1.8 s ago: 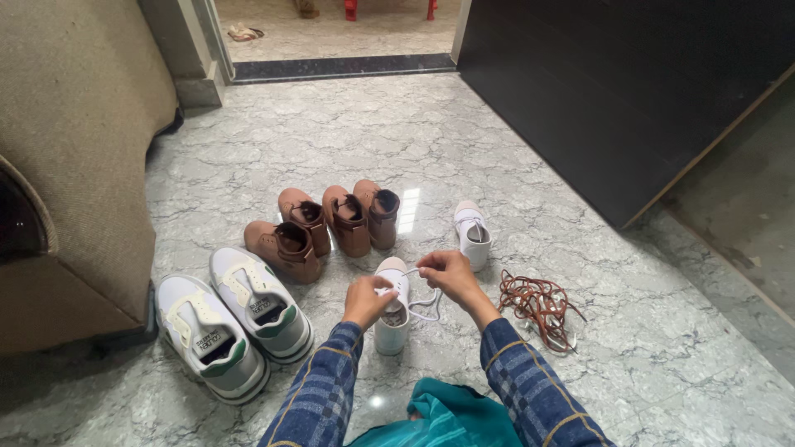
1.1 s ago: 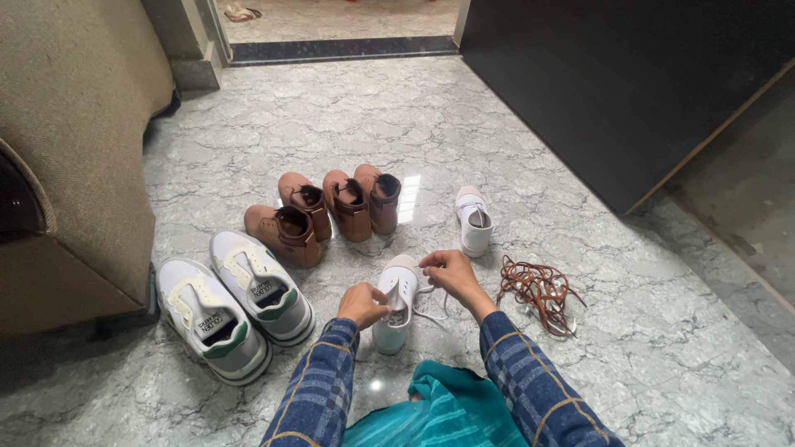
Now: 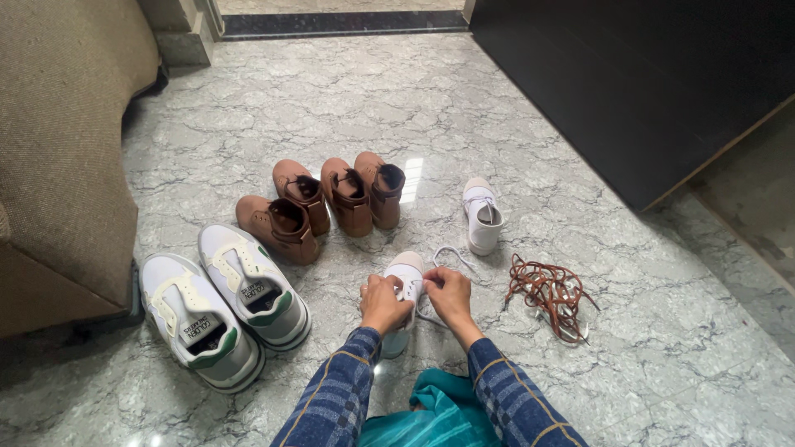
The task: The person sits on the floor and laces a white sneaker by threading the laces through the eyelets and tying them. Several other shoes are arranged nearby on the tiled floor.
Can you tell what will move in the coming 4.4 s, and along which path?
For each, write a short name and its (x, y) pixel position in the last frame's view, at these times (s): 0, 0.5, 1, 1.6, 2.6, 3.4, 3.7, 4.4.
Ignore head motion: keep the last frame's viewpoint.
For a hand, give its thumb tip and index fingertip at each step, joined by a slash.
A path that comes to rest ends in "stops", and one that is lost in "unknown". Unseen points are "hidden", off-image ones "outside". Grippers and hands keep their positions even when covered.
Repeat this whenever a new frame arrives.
left hand: (411, 304)/(400, 286) (408, 303)/(401, 286) (409, 304)/(402, 286) (407, 299)/(406, 283) (404, 287)/(403, 284) (404, 283)/(404, 281) (405, 290)/(402, 281) (401, 293)/(396, 286)
right hand: (426, 280)/(427, 276) (428, 278)/(426, 274) (426, 278)/(425, 275) (419, 283)/(418, 279) (419, 289)/(420, 282) (417, 290)/(418, 285) (412, 301)/(417, 279) (416, 294)/(413, 282)

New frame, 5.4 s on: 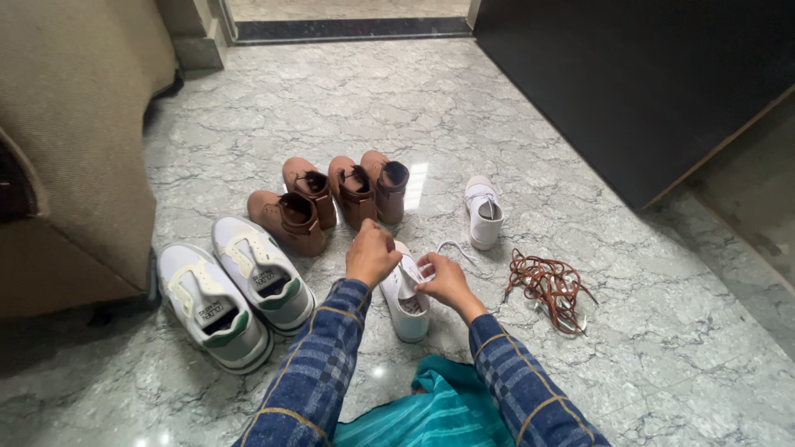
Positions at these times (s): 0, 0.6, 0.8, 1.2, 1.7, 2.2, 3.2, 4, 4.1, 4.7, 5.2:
white shoelace: (411, 269) (407, 273) (413, 269) (414, 263) (414, 253) (400, 245) (381, 246) (380, 248) (377, 250) (384, 255) (383, 263)
left hand: (396, 252)/(392, 251) (406, 236)/(399, 235) (408, 259)/(405, 255) (403, 275)/(403, 268) (424, 260)/(407, 243) (394, 232)/(399, 237) (378, 231)/(385, 238) (371, 235)/(377, 241) (362, 234)/(368, 241) (379, 251)/(378, 249) (374, 269)/(372, 265)
right hand: (418, 288)/(422, 267) (426, 291)/(418, 266) (422, 293)/(419, 268) (430, 266)/(426, 247) (415, 229)/(407, 209) (411, 237)/(407, 206) (389, 268)/(387, 251) (387, 258)/(383, 245) (393, 251)/(390, 246) (390, 245)/(394, 246) (390, 278)/(397, 268)

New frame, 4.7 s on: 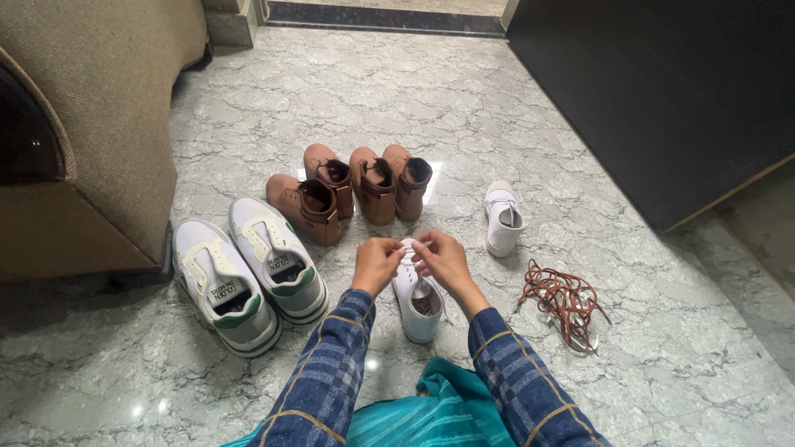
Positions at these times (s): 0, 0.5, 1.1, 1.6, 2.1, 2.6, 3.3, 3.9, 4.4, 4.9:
left hand: (404, 250)/(402, 248) (395, 267)/(393, 263) (400, 271)/(401, 272) (402, 273)/(399, 271) (395, 261)/(392, 260) (395, 262)/(392, 260) (398, 266)/(398, 260) stops
right hand: (415, 245)/(418, 246) (411, 278)/(418, 268) (418, 281)/(421, 270) (415, 281)/(416, 261) stops

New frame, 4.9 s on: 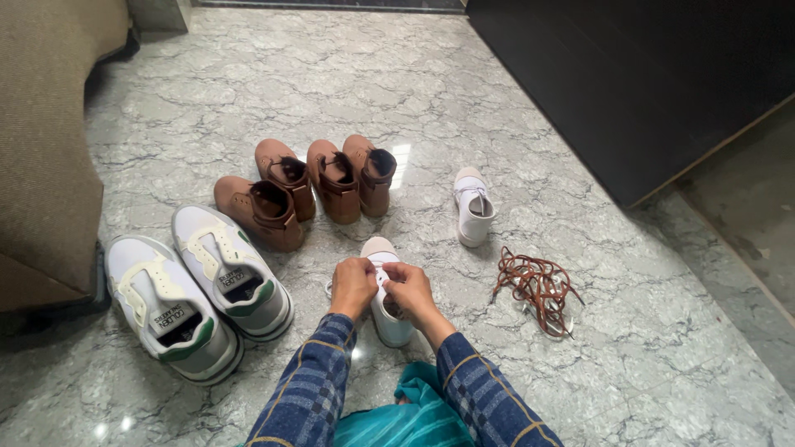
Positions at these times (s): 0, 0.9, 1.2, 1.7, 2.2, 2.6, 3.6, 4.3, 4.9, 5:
small white canvas sneaker: (388, 293) (390, 295) (388, 294) (387, 295) (387, 295) (387, 293) (389, 297) (388, 297) (404, 312) (402, 311)
white shoelace: (378, 267) (382, 270) (377, 267) (375, 268) (378, 267) (376, 266) (380, 265) (382, 264) (393, 281) (395, 283)
left hand: (370, 272)/(372, 271) (377, 272)/(377, 268) (373, 269)/(375, 266) (369, 271)/(370, 270) (373, 268)/(375, 266) (374, 266)/(372, 265) (379, 270)/(370, 268) (379, 271)/(373, 271) (396, 308)/(387, 279) (408, 316)/(391, 281)
right hand: (386, 283)/(383, 267) (387, 284)/(385, 269) (387, 285)/(384, 269) (387, 284)/(384, 269) (387, 281)/(382, 270) (387, 280)/(384, 269) (383, 272)/(389, 265) (381, 273)/(387, 258) (399, 294)/(405, 263) (408, 280)/(407, 258)

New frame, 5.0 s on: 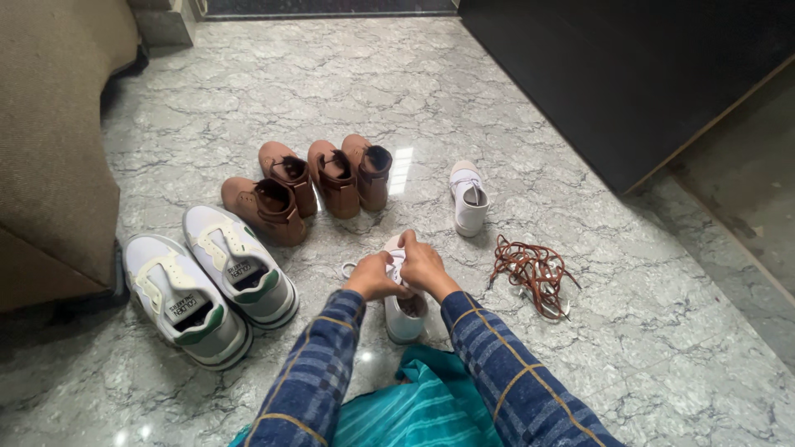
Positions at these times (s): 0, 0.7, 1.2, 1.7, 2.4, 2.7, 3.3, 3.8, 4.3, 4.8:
small white canvas sneaker: (401, 291) (398, 280) (399, 281) (403, 291) (403, 274) (403, 271) (398, 274) stops
white shoelace: (394, 264) (394, 250) (408, 251) (418, 240) (409, 252) (404, 249) (419, 252) (421, 254) (406, 251) (398, 251)
left hand: (406, 294)/(390, 263) (384, 273)/(375, 264) (378, 266)/(374, 259) (397, 282)/(387, 269) (392, 271)/(384, 257) (403, 263)/(388, 263) (384, 261)/(379, 263) stops
right hand: (406, 261)/(404, 240) (410, 259)/(410, 235) (429, 237)/(424, 213) (441, 203)/(441, 183) (415, 240)/(425, 233) (407, 265)/(422, 263) (425, 253)/(430, 258) (428, 254)/(439, 257) (410, 262)/(419, 242) (403, 253)/(405, 251)

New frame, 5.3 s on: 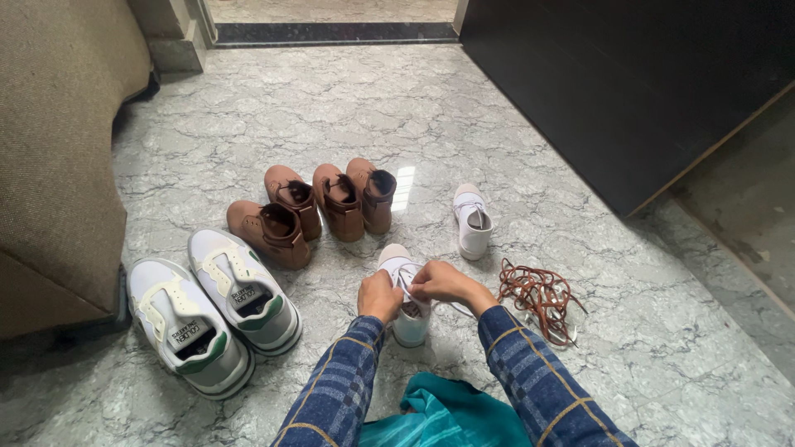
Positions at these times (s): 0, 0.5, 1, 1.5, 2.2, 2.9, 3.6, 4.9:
right hand: (414, 291)/(418, 296) (414, 274)/(414, 267) (440, 269)/(434, 268) (430, 249)/(429, 247) (418, 272)/(414, 263) (407, 277)/(407, 271) (408, 278)/(410, 276) (407, 283)/(411, 269)

